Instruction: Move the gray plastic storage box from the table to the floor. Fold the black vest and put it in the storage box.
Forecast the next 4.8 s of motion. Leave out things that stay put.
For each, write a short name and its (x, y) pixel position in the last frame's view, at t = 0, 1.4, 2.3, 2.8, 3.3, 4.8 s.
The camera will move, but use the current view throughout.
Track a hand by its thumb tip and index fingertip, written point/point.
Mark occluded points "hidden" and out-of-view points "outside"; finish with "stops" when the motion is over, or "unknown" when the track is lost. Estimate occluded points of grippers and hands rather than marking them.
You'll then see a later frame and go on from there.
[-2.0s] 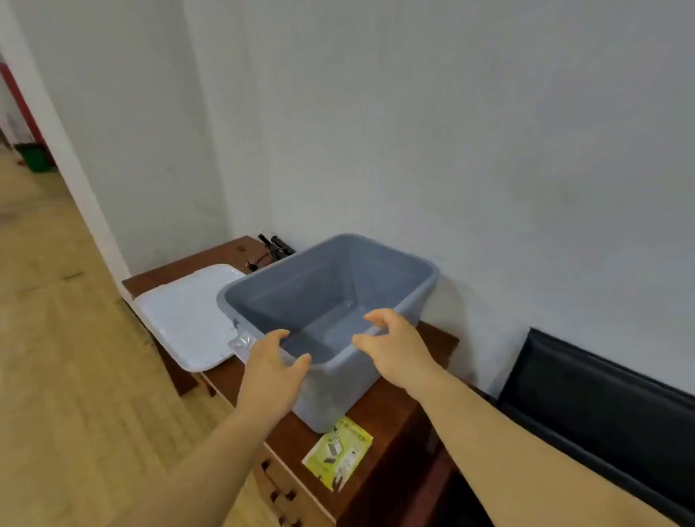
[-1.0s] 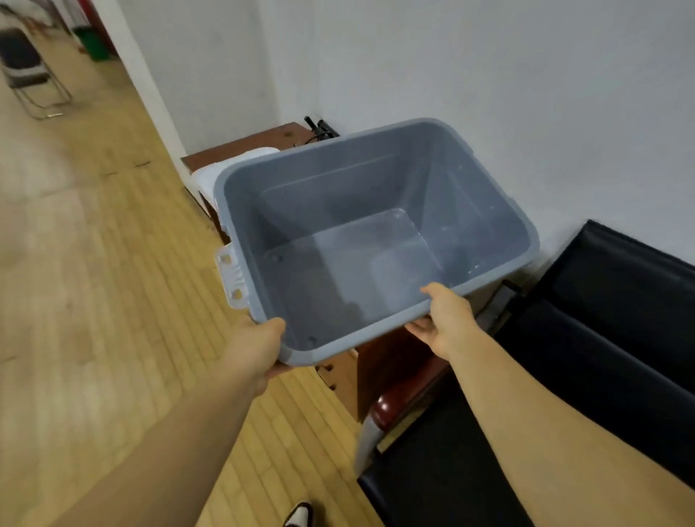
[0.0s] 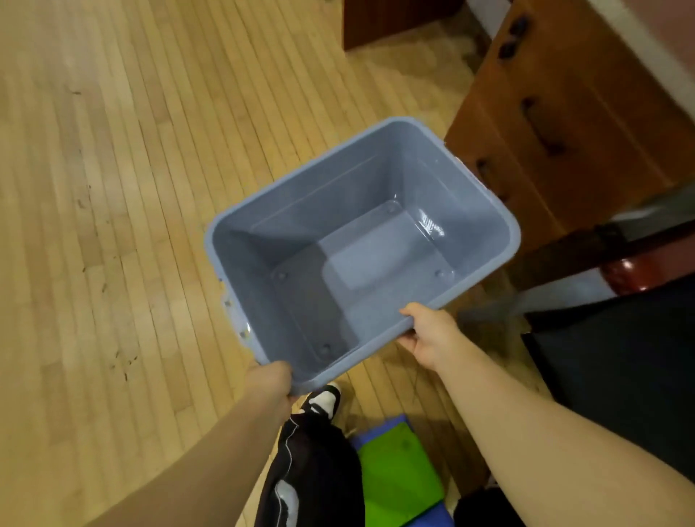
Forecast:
gray plastic storage box: (358, 255) (641, 402) stops
left hand: (286, 376)/(275, 358) outside outside outside outside outside
right hand: (397, 313)/(402, 306) outside outside outside outside outside

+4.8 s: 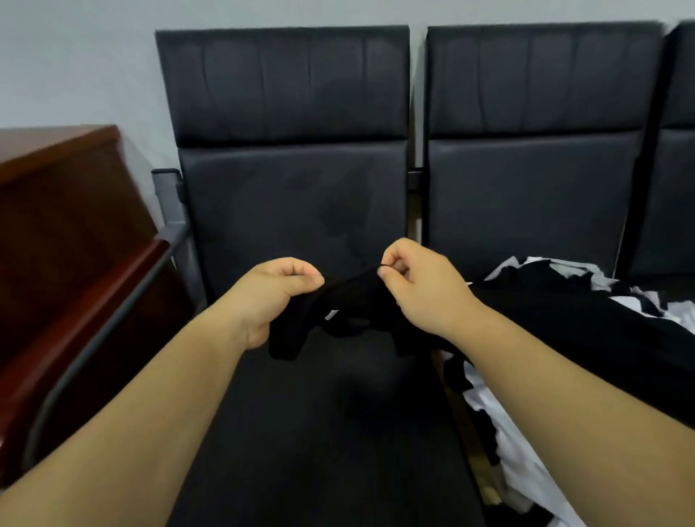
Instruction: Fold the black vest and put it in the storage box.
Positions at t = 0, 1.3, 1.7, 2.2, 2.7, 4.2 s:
black vest: (478, 315) (413, 397) (412, 384) (404, 371) (368, 337) (275, 295)
left hand: (321, 282)/(321, 281) (263, 497)/(269, 465) (267, 394)/(275, 408) (275, 353)/(277, 361) (266, 319)/(253, 326) (125, 153)/(136, 132)
right hand: (384, 267)/(386, 272) (346, 427)/(332, 434) (348, 379)/(340, 397) (383, 375)/(379, 376) (379, 280)/(357, 280) (373, 114)/(400, 93)

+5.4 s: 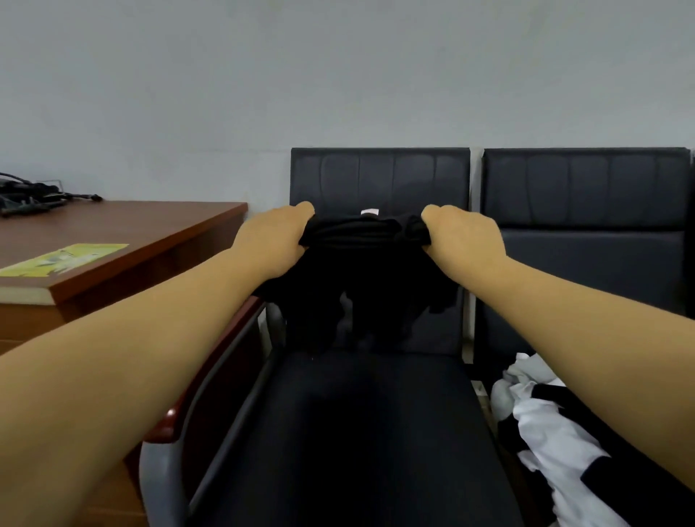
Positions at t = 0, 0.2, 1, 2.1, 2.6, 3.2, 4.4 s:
black vest: (364, 277) (369, 339) (369, 420) (377, 442) (372, 481) (366, 508) (369, 472)
left hand: (301, 239)/(300, 225) (312, 318)/(316, 302) (308, 503)/(312, 487) outside (349, 517)/(332, 509) (326, 436)/(301, 414) (345, 373)/(335, 354)
right hand: (433, 232)/(440, 233) (435, 314)/(441, 309) (427, 505)/(420, 492) outside outside/(414, 498) (386, 473)/(393, 437) (394, 378)/(419, 365)

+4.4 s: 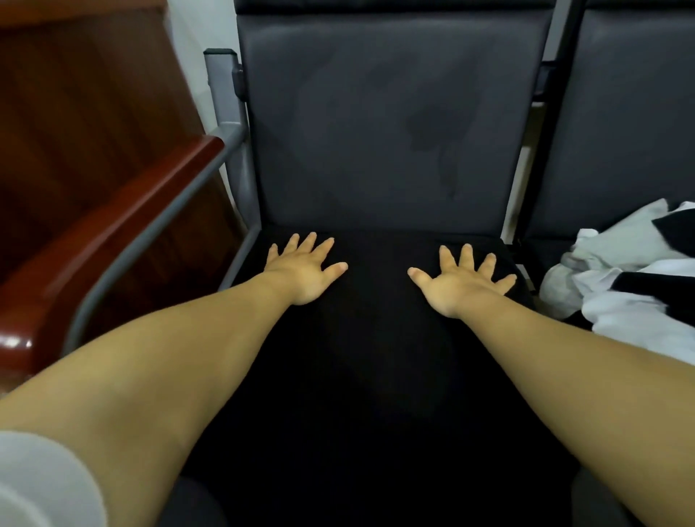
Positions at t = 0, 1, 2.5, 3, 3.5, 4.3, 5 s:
black vest: (375, 369) (378, 359) (378, 359) (378, 354) (382, 361) (382, 355) (376, 334)
left hand: (343, 262)/(328, 237) outside (275, 293)/(271, 307) (350, 361)/(359, 342) (340, 280)/(337, 288) (324, 272)/(322, 258) (224, 453)/(261, 439)
right hand: (411, 268)/(444, 250) outside (499, 331)/(488, 309) (422, 380)/(412, 341) (430, 296)/(433, 301) (451, 290)/(455, 282) (510, 457)/(475, 437)

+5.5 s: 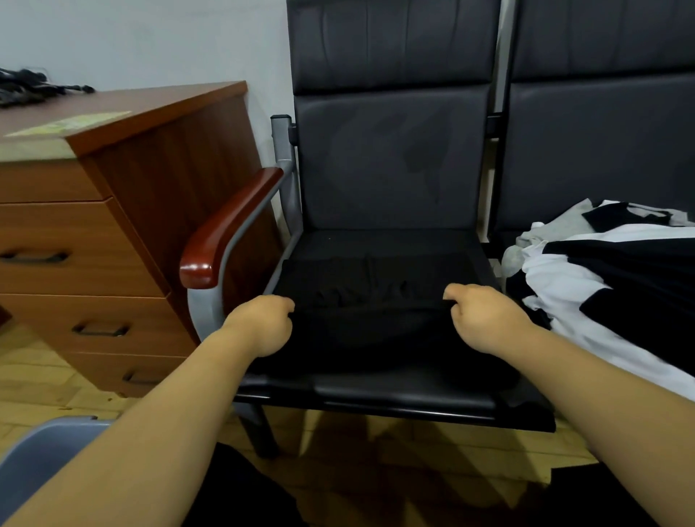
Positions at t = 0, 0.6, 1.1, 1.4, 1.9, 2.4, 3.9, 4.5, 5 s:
black vest: (375, 310) (378, 300) (386, 299) (383, 303) (379, 305) (383, 292) (413, 303) (417, 312) (411, 299)
left hand: (279, 315)/(289, 315) (298, 306)/(301, 299) (357, 311)/(349, 293) (326, 348)/(345, 312) (285, 308)/(302, 297) (300, 274)/(311, 270) (412, 353)/(426, 323) (418, 336)/(421, 339) (376, 301)/(384, 308)
right hand: (460, 302)/(447, 306) (431, 275)/(450, 283) (452, 302)/(458, 303) (443, 343)/(431, 315) (461, 291)/(469, 304) (456, 264)/(447, 266) (456, 344)/(443, 341) (447, 386)/(447, 351) (432, 309)/(425, 305)

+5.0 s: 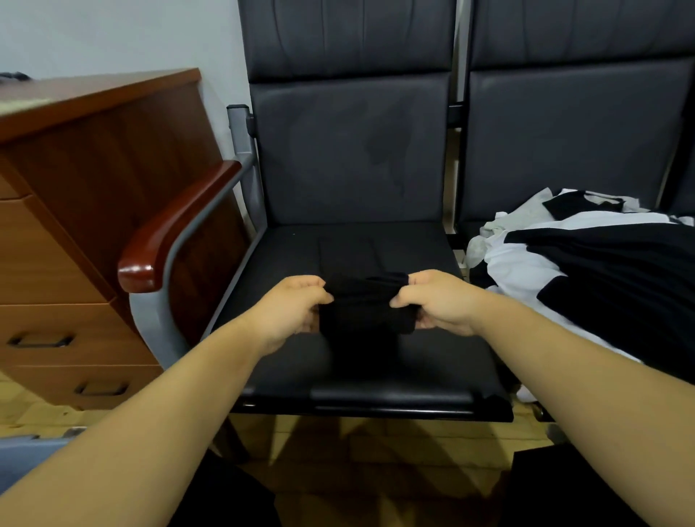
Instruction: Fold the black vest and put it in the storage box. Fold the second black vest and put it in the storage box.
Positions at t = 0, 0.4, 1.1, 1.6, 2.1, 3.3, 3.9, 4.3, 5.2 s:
black vest: (364, 296) (364, 308) (360, 302) (332, 263) (59, 355) outside outside outside hidden
left hand: (331, 298)/(338, 306) (322, 280)/(332, 282) (329, 263)/(311, 276) (305, 222)/(300, 230) (51, 253)/(49, 267) outside (55, 501)/(56, 461) (165, 375)/(163, 335) (583, 283)/(583, 250)
right hand: (390, 305)/(383, 300) (387, 274)/(379, 269) (369, 260)/(388, 273) (347, 246)/(345, 235) (108, 279)/(98, 270) (132, 508)/(136, 513) (53, 491)/(51, 464) (196, 366)/(193, 329) (625, 288)/(627, 258)

